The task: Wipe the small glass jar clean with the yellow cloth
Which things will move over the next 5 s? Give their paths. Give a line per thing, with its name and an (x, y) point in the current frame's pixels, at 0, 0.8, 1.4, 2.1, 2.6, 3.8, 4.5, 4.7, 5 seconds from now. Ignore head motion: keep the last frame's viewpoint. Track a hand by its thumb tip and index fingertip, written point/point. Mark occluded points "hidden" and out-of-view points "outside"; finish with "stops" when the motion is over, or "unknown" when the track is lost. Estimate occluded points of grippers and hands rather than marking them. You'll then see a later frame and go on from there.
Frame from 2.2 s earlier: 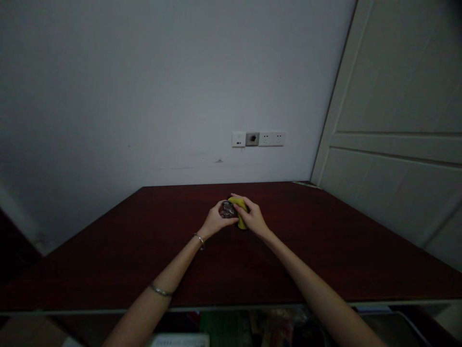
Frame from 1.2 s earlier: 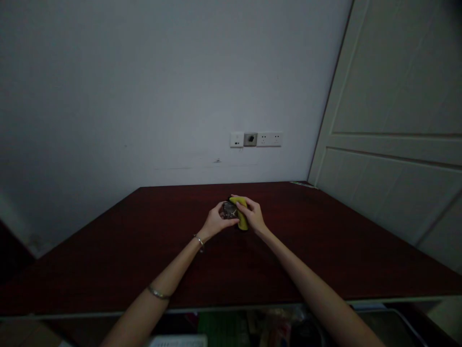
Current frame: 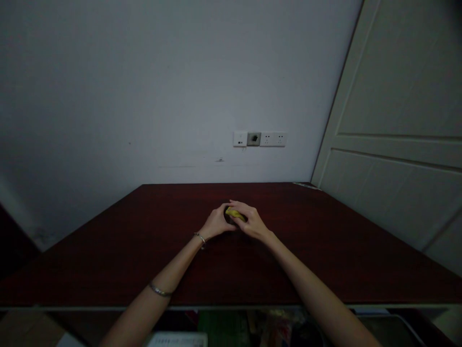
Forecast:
left hand: (237, 227)/(233, 205) (240, 221)/(235, 207) (240, 220)/(236, 208) (237, 216)/(235, 206) (236, 213)/(235, 207) (237, 230)/(233, 200) (237, 220)/(229, 201) stops
right hand: (234, 217)/(227, 211) (237, 208)/(232, 200) (238, 207)/(233, 200) (236, 213)/(231, 207) (237, 215)/(232, 195) (230, 210)/(236, 200) (237, 204)/(233, 196) (240, 201)/(236, 197) (237, 209)/(232, 203)

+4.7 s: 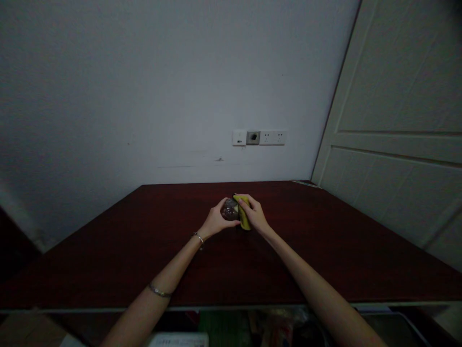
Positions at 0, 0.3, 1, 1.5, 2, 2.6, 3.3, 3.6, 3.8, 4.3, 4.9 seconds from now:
right hand: (240, 200)/(235, 196) (237, 208)/(232, 202) (236, 207)/(231, 201) (234, 211)/(229, 201) (232, 213)/(227, 206) (233, 218)/(225, 208) (237, 203)/(234, 198) (235, 211)/(230, 204) (239, 202)/(236, 197) (238, 202)/(234, 197) (235, 213)/(236, 193)

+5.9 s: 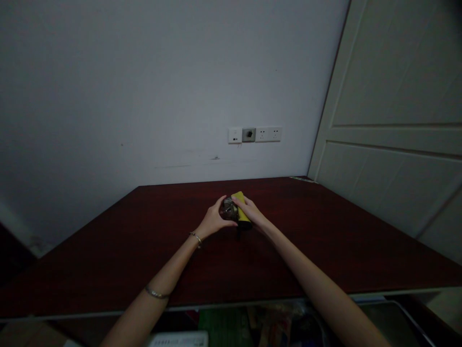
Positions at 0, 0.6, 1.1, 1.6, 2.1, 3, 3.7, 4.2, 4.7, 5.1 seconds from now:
yellow cloth: (241, 207) (239, 208) (244, 209) (235, 214) (230, 219) (243, 209) (242, 209) (243, 210) stops
left hand: (236, 225)/(227, 196) (239, 226)/(226, 193) (239, 230)/(228, 195) (235, 225)/(233, 201) (233, 221)/(232, 201) (239, 222)/(232, 200) (239, 220)/(234, 202) (240, 222)/(234, 202) (238, 218)/(234, 201) (231, 210)/(235, 203)
right hand: (233, 198)/(232, 199) (234, 203)/(228, 195) (234, 200)/(229, 197) (227, 216)/(222, 210) (225, 224)/(220, 216) (235, 200)/(229, 197) (237, 199)/(232, 194) (239, 196)/(234, 192) (241, 193)/(235, 191) (247, 190)/(241, 189)

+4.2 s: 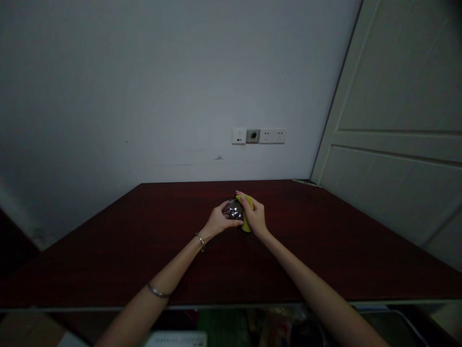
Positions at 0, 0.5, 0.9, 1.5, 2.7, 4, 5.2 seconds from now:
small glass jar: (232, 210) (232, 208) (232, 207) (228, 215) (229, 206) (226, 203) hidden
yellow cloth: (246, 211) (246, 210) (249, 209) (238, 206) (234, 196) (238, 202) (224, 206)
left hand: (242, 224)/(237, 203) (241, 220)/(237, 202) (234, 212)/(237, 205) (226, 200)/(236, 208) (221, 193)/(237, 205) (216, 193)/(233, 203) (223, 200)/(232, 201)
right hand: (242, 197)/(238, 193) (245, 194)/(238, 192) (251, 192)/(244, 190) (235, 210)/(231, 198) (238, 201)/(227, 190) (244, 208)/(234, 197) (227, 209)/(217, 200)

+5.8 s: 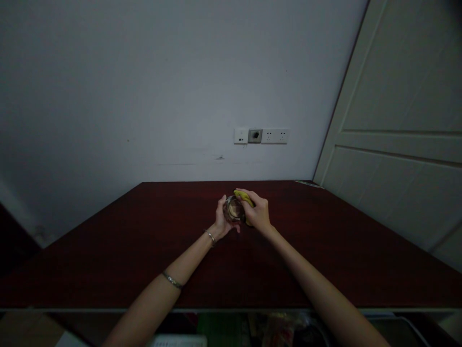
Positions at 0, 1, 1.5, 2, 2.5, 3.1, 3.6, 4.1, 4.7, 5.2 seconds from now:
small glass jar: (233, 208) (224, 200) (221, 200) (229, 200) (231, 202) (233, 208) (225, 203) (228, 200) (232, 210) (226, 204)
yellow cloth: (245, 200) (241, 205) (232, 210) (226, 218) (231, 209) (247, 207) (242, 211) (227, 215) (239, 211) (239, 208)
left hand: (225, 196)/(241, 207) (213, 191)/(232, 198) (211, 190)/(225, 195) (219, 191)/(231, 199) (227, 195)/(237, 203) (226, 195)/(240, 205) (215, 192)/(233, 200) (219, 192)/(230, 200) (227, 197)/(240, 208) (216, 193)/(234, 201)
right hand: (242, 198)/(237, 190) (242, 208)/(237, 196) (235, 216)/(229, 205) (229, 223)/(218, 216) (235, 214)/(226, 203) (245, 200)/(242, 192) (242, 208)/(235, 198) (231, 221)/(220, 210) (242, 211)/(232, 199) (242, 210)/(234, 198)

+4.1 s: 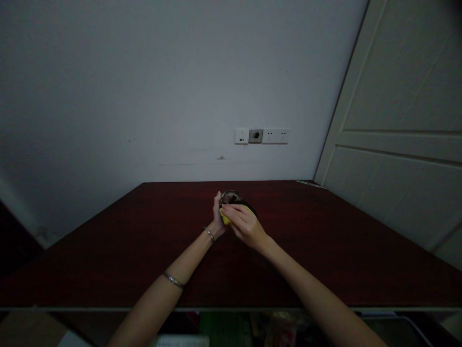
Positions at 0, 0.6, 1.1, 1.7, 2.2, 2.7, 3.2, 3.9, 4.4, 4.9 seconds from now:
small glass jar: (229, 200) (232, 211) (227, 205) (229, 200) (231, 208) (228, 205) (229, 201) stops
yellow cloth: (228, 216) (239, 211) (240, 209) (228, 216) (238, 201) (238, 204) (237, 211) (239, 208) (238, 211) (237, 213)
left hand: (220, 193)/(231, 200) (228, 198)/(241, 209) (217, 193)/(234, 202) (220, 192)/(232, 199) (224, 195)/(239, 207) (221, 192)/(236, 201) (221, 192)/(233, 199) (225, 194)/(238, 204) (224, 193)/(236, 202) (222, 192)/(233, 200)
right hand: (231, 221)/(220, 211) (242, 212)/(233, 200) (243, 210)/(234, 199) (231, 223)/(220, 212) (244, 205)/(233, 195) (242, 211)/(230, 201) (237, 220)/(223, 209) (240, 218)/(227, 206) (237, 221)/(223, 210) (235, 222)/(222, 211)

